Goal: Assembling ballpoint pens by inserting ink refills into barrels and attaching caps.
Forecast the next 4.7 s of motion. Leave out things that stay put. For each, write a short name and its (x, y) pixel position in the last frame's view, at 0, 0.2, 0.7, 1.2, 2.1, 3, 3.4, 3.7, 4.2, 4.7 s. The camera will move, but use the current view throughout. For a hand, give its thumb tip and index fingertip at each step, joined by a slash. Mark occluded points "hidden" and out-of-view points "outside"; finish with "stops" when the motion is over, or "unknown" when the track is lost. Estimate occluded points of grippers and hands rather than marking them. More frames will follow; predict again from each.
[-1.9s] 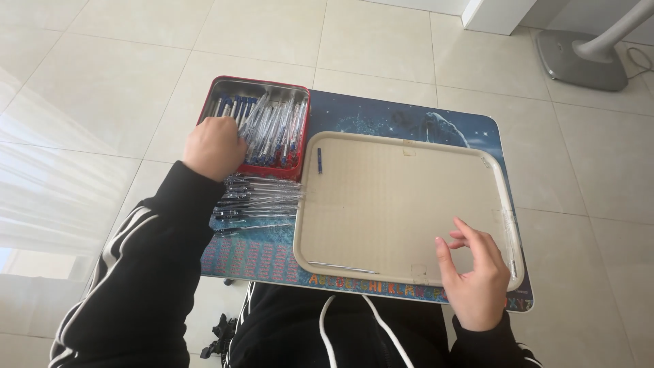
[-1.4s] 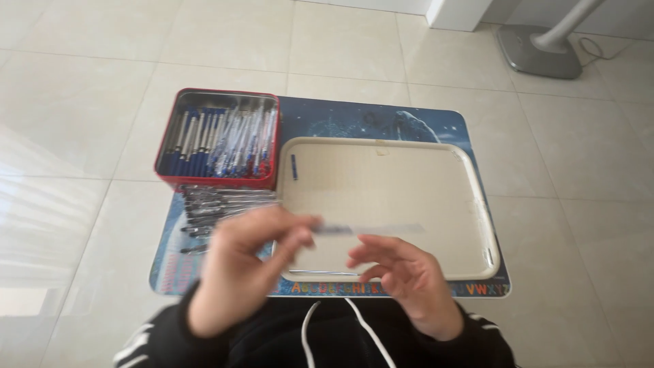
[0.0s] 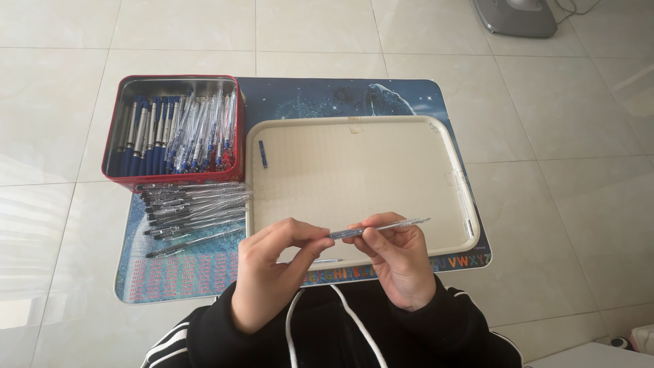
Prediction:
clear pen barrel: (385, 227) (383, 228) (391, 210) (402, 215) (395, 194) (443, 120) (456, 187) (441, 198) (455, 196) (457, 206)
blue pen cap: (344, 234) (340, 234) (288, 174) (275, 153) stops
thin ink refill: hidden hidden hidden hidden (336, 224) (306, 247) (310, 255) (307, 258) stops
left hand: (330, 240)/(324, 241) (324, 234)/(316, 243) (293, 196)/(291, 198) (313, 197)/(320, 189) (301, 237)/(310, 233) (285, 242)/(283, 249) (301, 260)/(301, 254) (294, 261)/(296, 252) (291, 260)/(293, 253) (165, 151)/(150, 160)
right hand: (367, 234)/(364, 225) (366, 233)/(364, 223) (390, 209)/(384, 205) (378, 216)/(379, 214) (386, 204)/(376, 198) (419, 127)/(431, 125) (467, 186)/(454, 177) (447, 211)/(447, 199) (450, 205)/(459, 193) (421, 210)/(431, 195)

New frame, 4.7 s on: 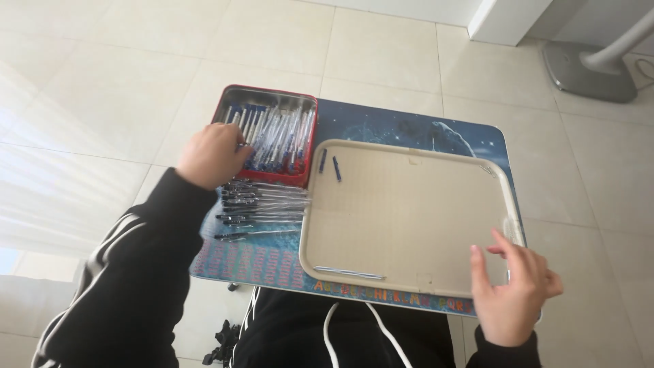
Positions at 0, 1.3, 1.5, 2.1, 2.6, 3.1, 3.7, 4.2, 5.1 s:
clear pen barrel: hidden (431, 263) (449, 260) (441, 257) (444, 251) (449, 252) (456, 253) (539, 236) (508, 163)
blue pen cap: hidden (383, 256) (403, 255) (397, 250) (387, 238) (335, 161) stops
thin ink refill: hidden hidden hidden hidden hidden hidden hidden (382, 240) (357, 249)
left hand: (254, 149)/(239, 154) (373, 254)/(379, 249) (396, 264)/(396, 253) (390, 244)/(384, 253) (376, 239)/(370, 246) (339, 185)/(337, 190) (406, 256)/(410, 250) (367, 246)/(375, 243) (347, 250)/(348, 247)
right hand: (477, 248)/(490, 235) (423, 268)/(410, 244) (435, 260)/(425, 251) (436, 256)/(430, 248) (445, 250)/(437, 241) (447, 250)/(442, 242) (433, 247)/(427, 241) (504, 232)/(493, 227) (488, 175)/(492, 176)

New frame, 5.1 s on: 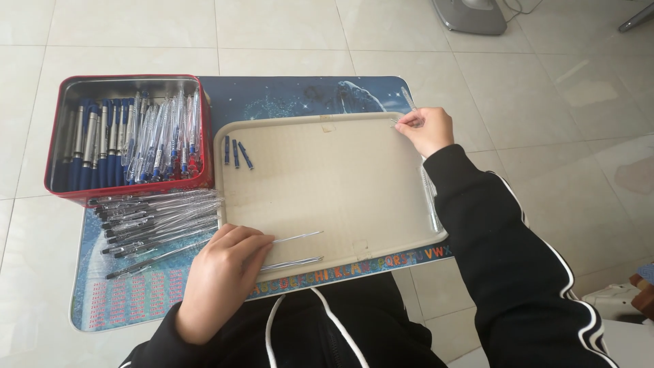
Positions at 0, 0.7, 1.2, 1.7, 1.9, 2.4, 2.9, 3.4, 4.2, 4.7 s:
clear pen barrel: (413, 110) (423, 187) (410, 193) stops
thin ink refill: (283, 239) (287, 252) (289, 258) (282, 262) (282, 262) (282, 262) hidden hidden hidden hidden
clear pen barrel: hidden hidden hidden hidden hidden (122, 107) (375, 230) (365, 225) (377, 205) (382, 206)
blue pen cap: hidden hidden hidden hidden hidden hidden (328, 247) (319, 232) (261, 148) (260, 152)
left hand: (269, 247)/(270, 242) (290, 271)/(287, 251) (281, 261)/(280, 260) (130, 167)/(121, 168) (139, 158)/(125, 166) (125, 157)/(133, 158) (326, 264)/(319, 249) (306, 238)/(302, 236) (263, 166)/(263, 169) (265, 172)/(295, 190)
right hand: (397, 127)/(401, 127) (427, 198)/(424, 192) (407, 201)/(413, 198) (355, 204)/(352, 203) (353, 204)/(350, 205) (352, 211)/(348, 209) (361, 237)/(352, 230) (361, 228)/(356, 220) (376, 207)/(369, 203) (375, 209)/(367, 202)

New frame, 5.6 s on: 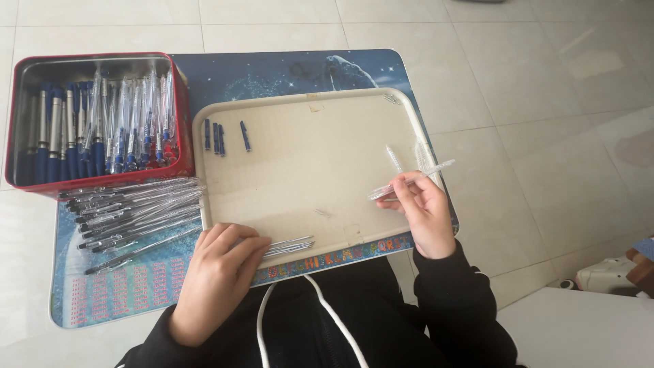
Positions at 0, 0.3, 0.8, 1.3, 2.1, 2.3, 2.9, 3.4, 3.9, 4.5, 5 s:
clear pen barrel: (412, 180) (372, 183) (311, 189) (395, 96) (400, 174) (400, 174) (415, 183) stops
clear pen barrel: hidden hidden hidden hidden hidden hidden hidden hidden hidden (355, 241) (361, 213)
blue pen cap: hidden hidden hidden hidden hidden hidden hidden hidden hidden (303, 253) (280, 242)
left hand: (265, 248)/(267, 243) (264, 248)/(266, 245) (261, 251)/(262, 248) (260, 253)/(263, 250) (261, 251)/(264, 249) (261, 251)/(264, 247) (226, 240)/(223, 243) (126, 150)/(112, 153) (95, 164)/(104, 167) (292, 261)/(285, 253) (269, 251)/(262, 251)
right hand: (397, 182)/(390, 188) (362, 200)/(355, 200) (330, 191)/(328, 196) (405, 104)/(410, 111) (399, 186)/(399, 181) (394, 180)/(404, 168) (398, 184)/(405, 172) (330, 211)/(334, 184) (321, 224)/(316, 201) (336, 249)/(328, 236) (349, 218)/(335, 212)

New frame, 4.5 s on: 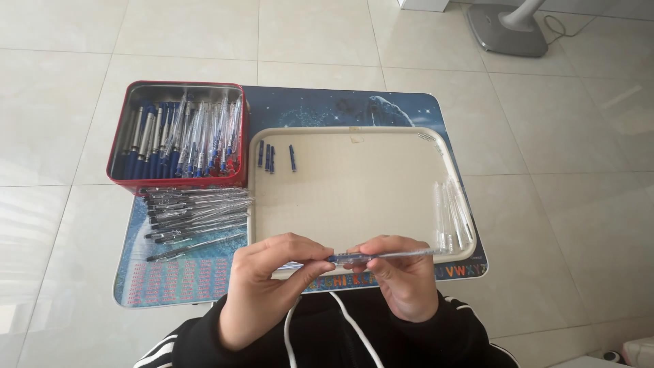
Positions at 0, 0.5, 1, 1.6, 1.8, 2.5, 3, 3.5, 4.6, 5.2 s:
clear pen barrel: (388, 256) (393, 235) (399, 233) (389, 236) (417, 228) (435, 155) (442, 127) (447, 191) (440, 211) (444, 217)
blue pen cap: (343, 259) (328, 244) (275, 150) (280, 158) stops
thin ink refill: hidden hidden hidden hidden (347, 234) (312, 225) (310, 236) (310, 242) (303, 258) (303, 258)
left hand: (333, 265)/(328, 256) (315, 253)/(309, 252) (263, 173)/(265, 179) (334, 249)/(340, 244) (316, 243)/(326, 242) (292, 236)/(296, 229) (291, 244)/(295, 237) (302, 254)/(305, 236) (267, 230)/(269, 219) (202, 147)/(196, 161)
right hand: (369, 263)/(363, 251) (382, 238)/(370, 232) (384, 236)/(375, 227) (356, 238)/(352, 237) (387, 227)/(377, 232) (410, 190)/(402, 190) (425, 146)/(430, 143) (454, 205)/(453, 188) (426, 217)/(443, 209) (386, 228)/(400, 209)

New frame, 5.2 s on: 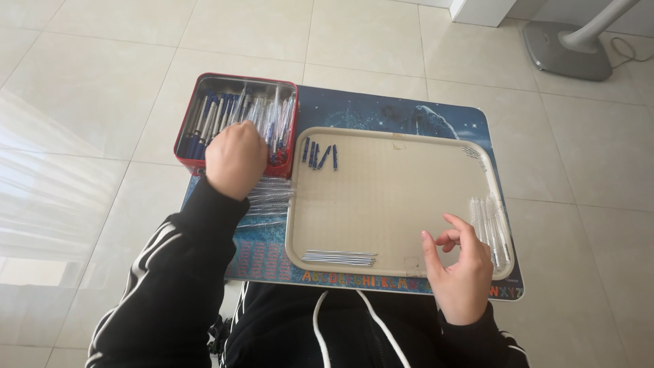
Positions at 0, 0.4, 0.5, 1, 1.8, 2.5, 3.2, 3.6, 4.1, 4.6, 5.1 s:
clear pen barrel: hidden hidden (272, 117) (390, 215) (434, 246) (436, 239) (436, 230) (452, 229) (446, 236) (510, 153) (519, 166)
blue pen cap: hidden hidden (266, 134) (362, 215) (382, 241) (383, 234) (328, 150) stops
thin ink refill: hidden hidden hidden hidden hidden hidden hidden (402, 230) (379, 232) (356, 232) (340, 237)
left hand: (259, 138)/(251, 150) (266, 141)/(254, 147) (264, 143)/(252, 147) (330, 219)/(333, 218) (368, 239)/(364, 244) (363, 241)/(354, 237) (343, 180)/(346, 178) (364, 237)/(372, 241) (358, 236)/(366, 234) (339, 235)/(345, 233) (326, 239)/(327, 236)
right hand: (426, 236)/(443, 220) (421, 237)/(437, 220) (423, 236)/(439, 220) (412, 263)/(398, 220) (424, 246)/(417, 241) (432, 236)/(427, 233) (428, 232)/(421, 223) (431, 230)/(424, 225) (418, 231)/(410, 225) (484, 167)/(486, 166) (515, 173)/(510, 184)

